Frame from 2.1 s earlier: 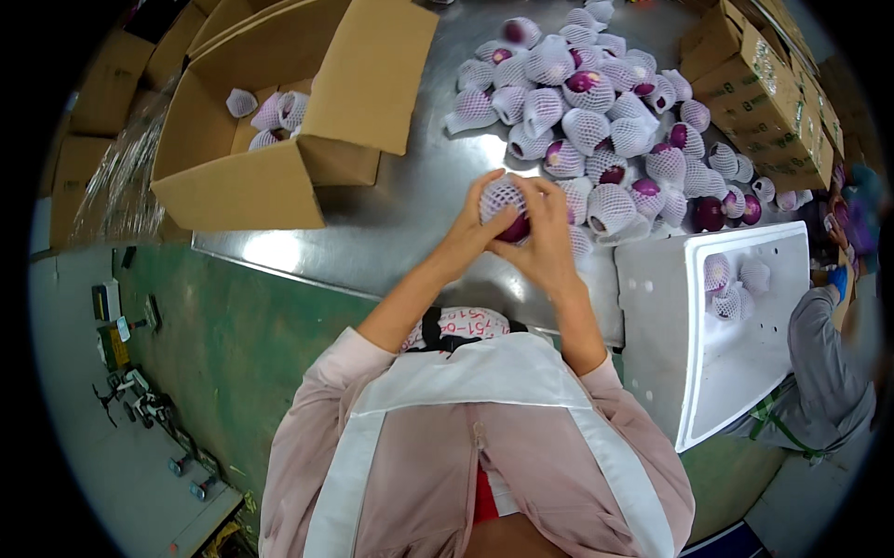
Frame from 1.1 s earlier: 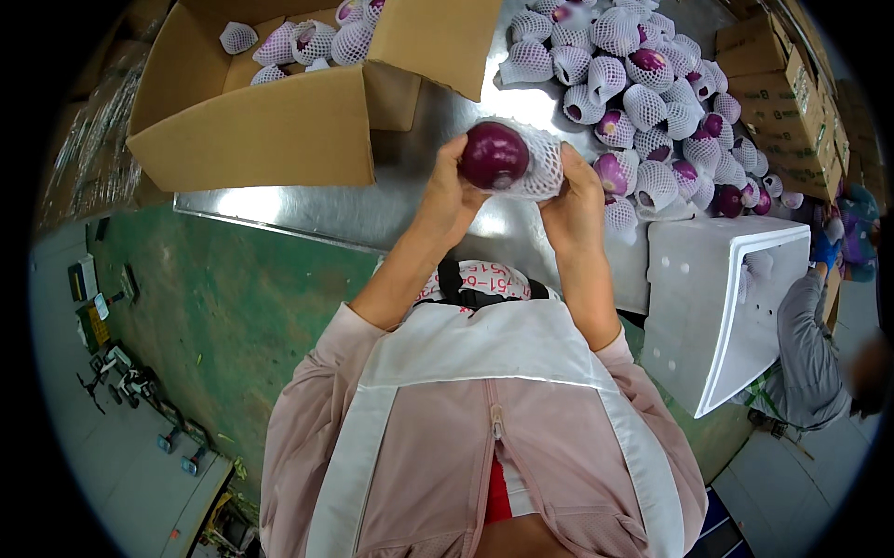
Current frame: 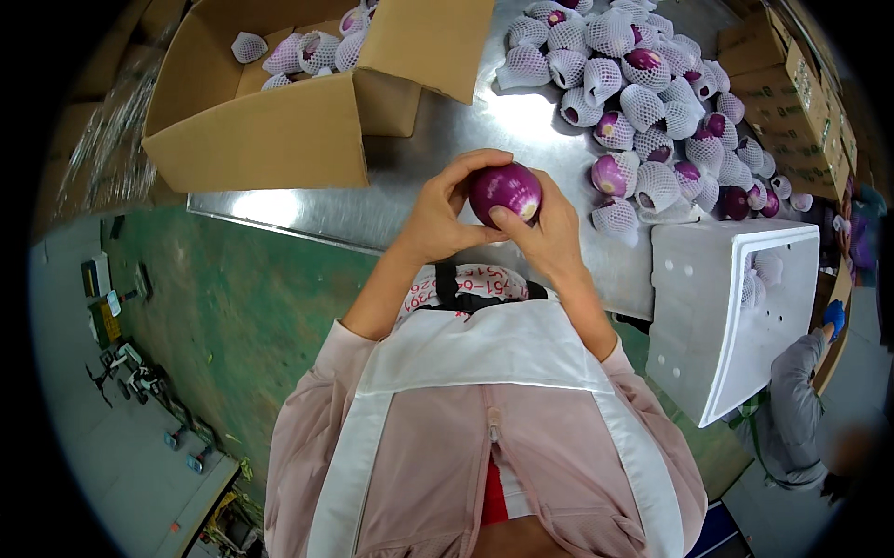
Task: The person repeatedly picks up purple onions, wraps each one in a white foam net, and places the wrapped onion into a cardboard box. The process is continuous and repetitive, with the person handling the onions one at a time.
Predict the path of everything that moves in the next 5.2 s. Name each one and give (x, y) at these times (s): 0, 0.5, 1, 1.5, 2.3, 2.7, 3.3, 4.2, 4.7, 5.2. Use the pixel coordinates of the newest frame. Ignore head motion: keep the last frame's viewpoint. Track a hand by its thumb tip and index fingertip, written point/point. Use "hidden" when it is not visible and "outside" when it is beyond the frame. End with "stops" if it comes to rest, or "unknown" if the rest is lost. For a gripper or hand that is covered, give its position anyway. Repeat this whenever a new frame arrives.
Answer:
dark purple onion: (504, 195) (504, 200) (509, 204) (505, 196) (485, 197) (484, 212) (509, 242) (481, 206) (469, 203) (485, 192)
white foam net: hidden (527, 228) (542, 229) (533, 225) (544, 214) (557, 196) (538, 198) (503, 181) (471, 189) (493, 182)
left hand: (506, 241)/(505, 155) (509, 222)/(511, 163) (517, 246)/(515, 160) (513, 239)/(518, 159) (502, 228)/(491, 163) (487, 258)/(491, 172) (520, 287)/(519, 214) (511, 235)/(445, 164) (482, 207)/(471, 155) (482, 204)/(471, 157)
right hand: (495, 210)/(517, 172) (488, 239)/(523, 165) (526, 225)/(524, 165) (503, 230)/(507, 180) (532, 231)/(544, 167) (557, 184)/(564, 166) (529, 198)/(533, 176) (527, 227)/(526, 216) (495, 244)/(504, 210) (516, 234)/(534, 191)

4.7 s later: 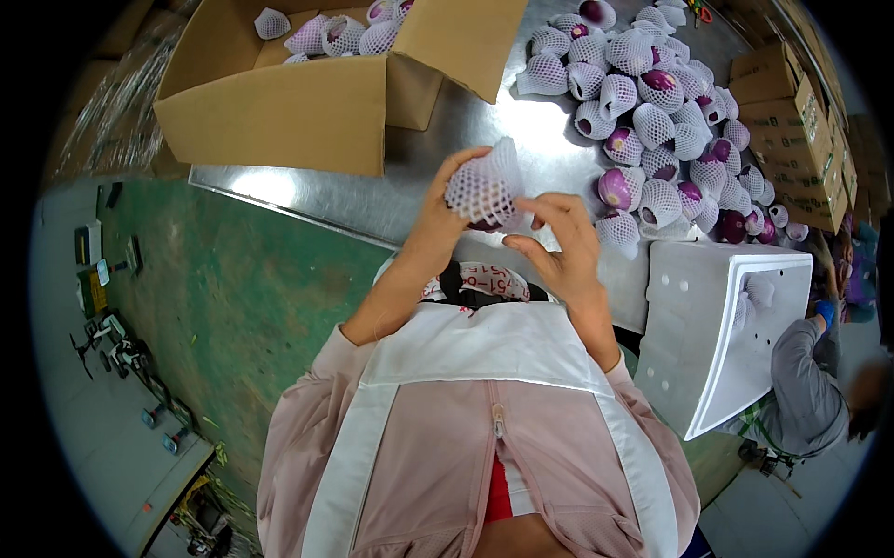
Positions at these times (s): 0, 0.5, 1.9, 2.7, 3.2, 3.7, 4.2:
dark purple onion: (482, 199) (501, 190) (499, 220) (517, 190) (426, 121) (293, 76) (340, 39)
white foam net: (486, 186) (509, 180) (502, 210) (519, 193) (431, 105) (294, 73) (340, 39)
light purple onion: (617, 188) (617, 188) (617, 188) (617, 188) (617, 188) (617, 188) (601, 174)
left hand: (497, 203)/(489, 152) (499, 199)/(491, 153) (517, 262)/(519, 172) (488, 170)/(505, 161) (446, 143)/(408, 55) (290, 80)/(308, 33) (531, 171)/(534, 137)
right hand: (506, 241)/(520, 207) (527, 233)/(550, 192) (536, 243)/(539, 224) (510, 230)/(537, 165) (558, 210)/(581, 168) (633, 219)/(655, 205) (583, 194)/(615, 154)

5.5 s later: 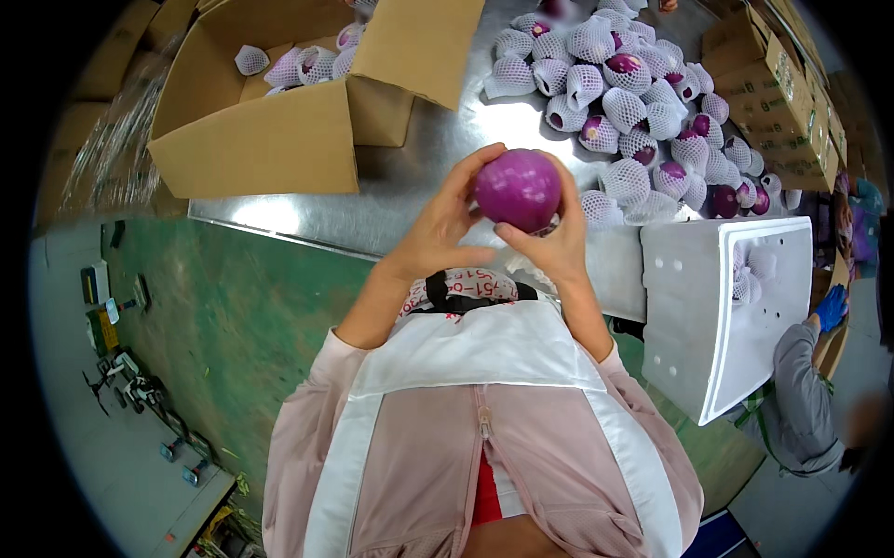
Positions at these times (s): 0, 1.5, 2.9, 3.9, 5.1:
light purple onion: (517, 190) (479, 188) (462, 198) (450, 184) (445, 199)
white foam net: hidden (550, 228) (516, 201) (448, 170) (441, 187)
left hand: (503, 246)/(498, 150) (481, 204)/(478, 159) (479, 233)/(447, 168) (479, 214)/(413, 160) (458, 198)/(427, 174)
right hand: (495, 227)/(537, 154) (577, 165)/(566, 157) (510, 200)/(515, 194) (495, 203)/(501, 181) (483, 224)/(488, 209)

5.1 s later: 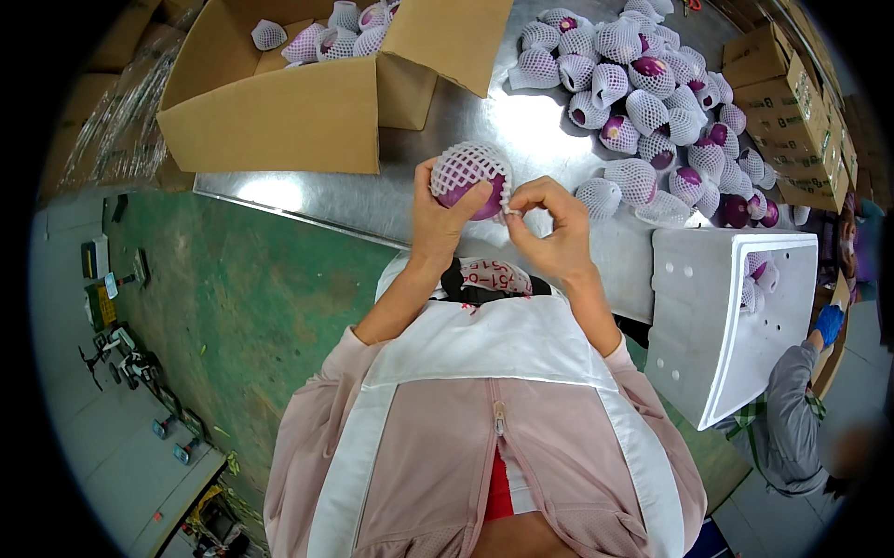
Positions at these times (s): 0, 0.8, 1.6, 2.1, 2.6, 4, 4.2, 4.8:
light purple onion: (471, 186) (509, 193) (581, 232) (534, 219) (489, 196) hidden hidden hidden
white foam net: (471, 173) (506, 178) (581, 223) (538, 212) (494, 189) hidden hidden hidden
glossy purple onion: (598, 198) (598, 198) (598, 198) (598, 198) (598, 198) (600, 193) (594, 198) (587, 214)
left hand: (484, 186)/(451, 159) (494, 183)/(481, 152) (580, 238)/(559, 185) (549, 228)/(528, 176) (492, 198)/(489, 148) outside (535, 109)/(563, 69) (552, 189)/(555, 179)
right hand: (508, 215)/(514, 199) (499, 206)/(516, 167) (571, 247)/(597, 194) (580, 220)/(582, 210) (539, 210)/(540, 195) (583, 220)/(603, 191) (576, 220)/(601, 189) (597, 212)/(595, 195)

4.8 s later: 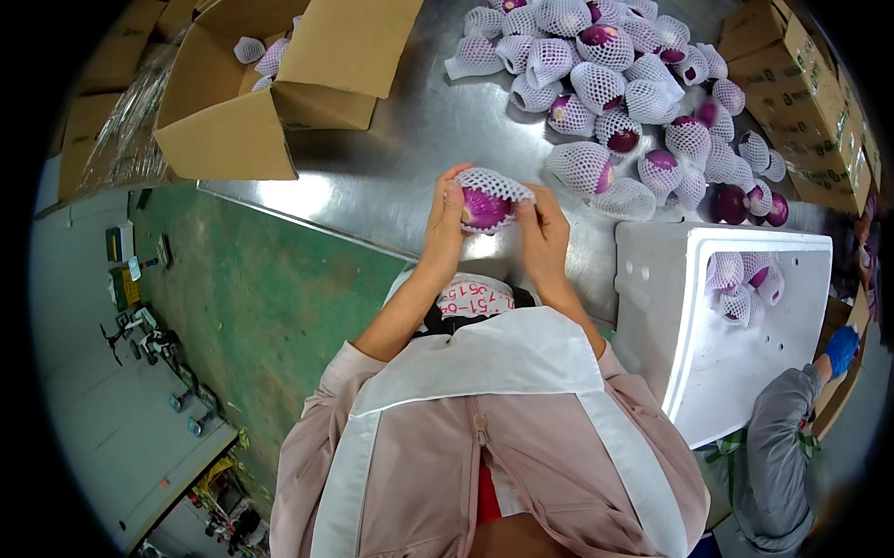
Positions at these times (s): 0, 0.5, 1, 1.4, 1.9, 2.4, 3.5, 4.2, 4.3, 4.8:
glossy purple onion: (485, 204) (445, 197) (425, 187) (426, 198) (406, 172) (398, 182) (404, 180) (369, 201) (396, 188) (410, 192)
white foam net: (490, 193) (457, 186) (480, 185) (521, 159) (520, 189) (512, 196) (501, 201) (500, 204) (503, 200) (487, 194)
left hand: (450, 180)/(470, 168) (476, 204)/(452, 161) (429, 186)/(450, 157) (430, 164)/(463, 181) (381, 150)/(433, 139) (384, 150)/(422, 148) (375, 149)/(424, 146) (362, 155)/(406, 167) (374, 157)/(428, 158) (401, 192)/(433, 173)
right hand: (512, 201)/(513, 183) (499, 192)/(486, 189) (523, 163)/(505, 153) (578, 154)/(559, 131) (563, 176)/(549, 162) (555, 182)/(540, 169) (540, 184)/(526, 174) (537, 184)/(524, 183) (535, 180)/(522, 182) (528, 179)/(514, 169)

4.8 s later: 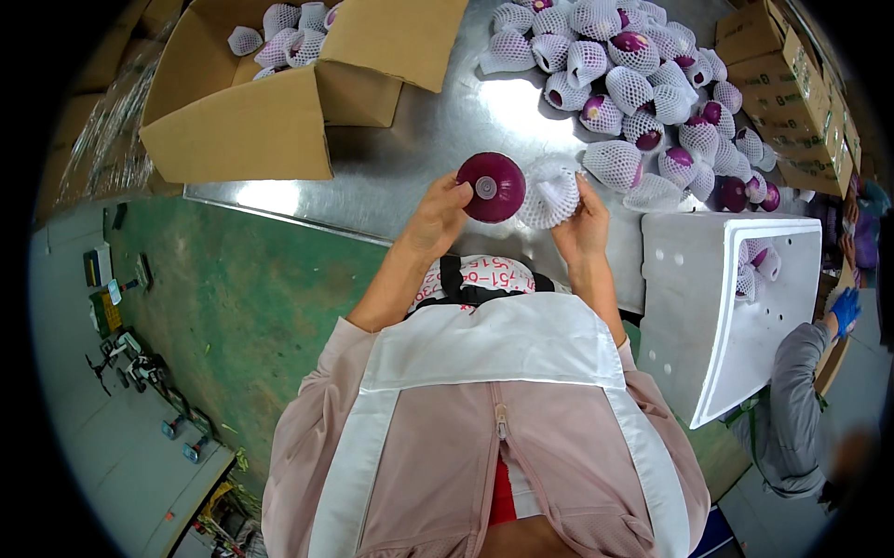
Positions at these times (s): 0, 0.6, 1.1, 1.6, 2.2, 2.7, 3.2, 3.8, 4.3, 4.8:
glossy purple onion: (490, 187) (509, 203) (500, 221) (494, 187) (469, 191) (475, 190) (498, 186) (524, 183) (524, 187) (504, 193)
white foam net: (549, 191) (534, 176) (538, 186) (522, 170) (487, 174) (477, 174) (480, 182) (520, 175) (517, 183) (505, 193)
left hand: (469, 187)/(492, 169) (510, 226)/(504, 178) (492, 239)/(505, 192) (507, 203)/(478, 164) (513, 199)/(457, 146) (463, 171)/(479, 159) (464, 176)/(484, 166) (495, 179)/(479, 155) (461, 148)/(480, 146) (458, 151)/(506, 164)
right hand: (578, 176)/(564, 166) (547, 180)/(546, 172) (549, 175)/(550, 173) (529, 201)/(543, 192) (519, 221)/(506, 207) (509, 209)/(515, 192) (484, 239)/(485, 231) (511, 193)/(544, 152) (519, 211)/(544, 157) (496, 207)/(535, 155)

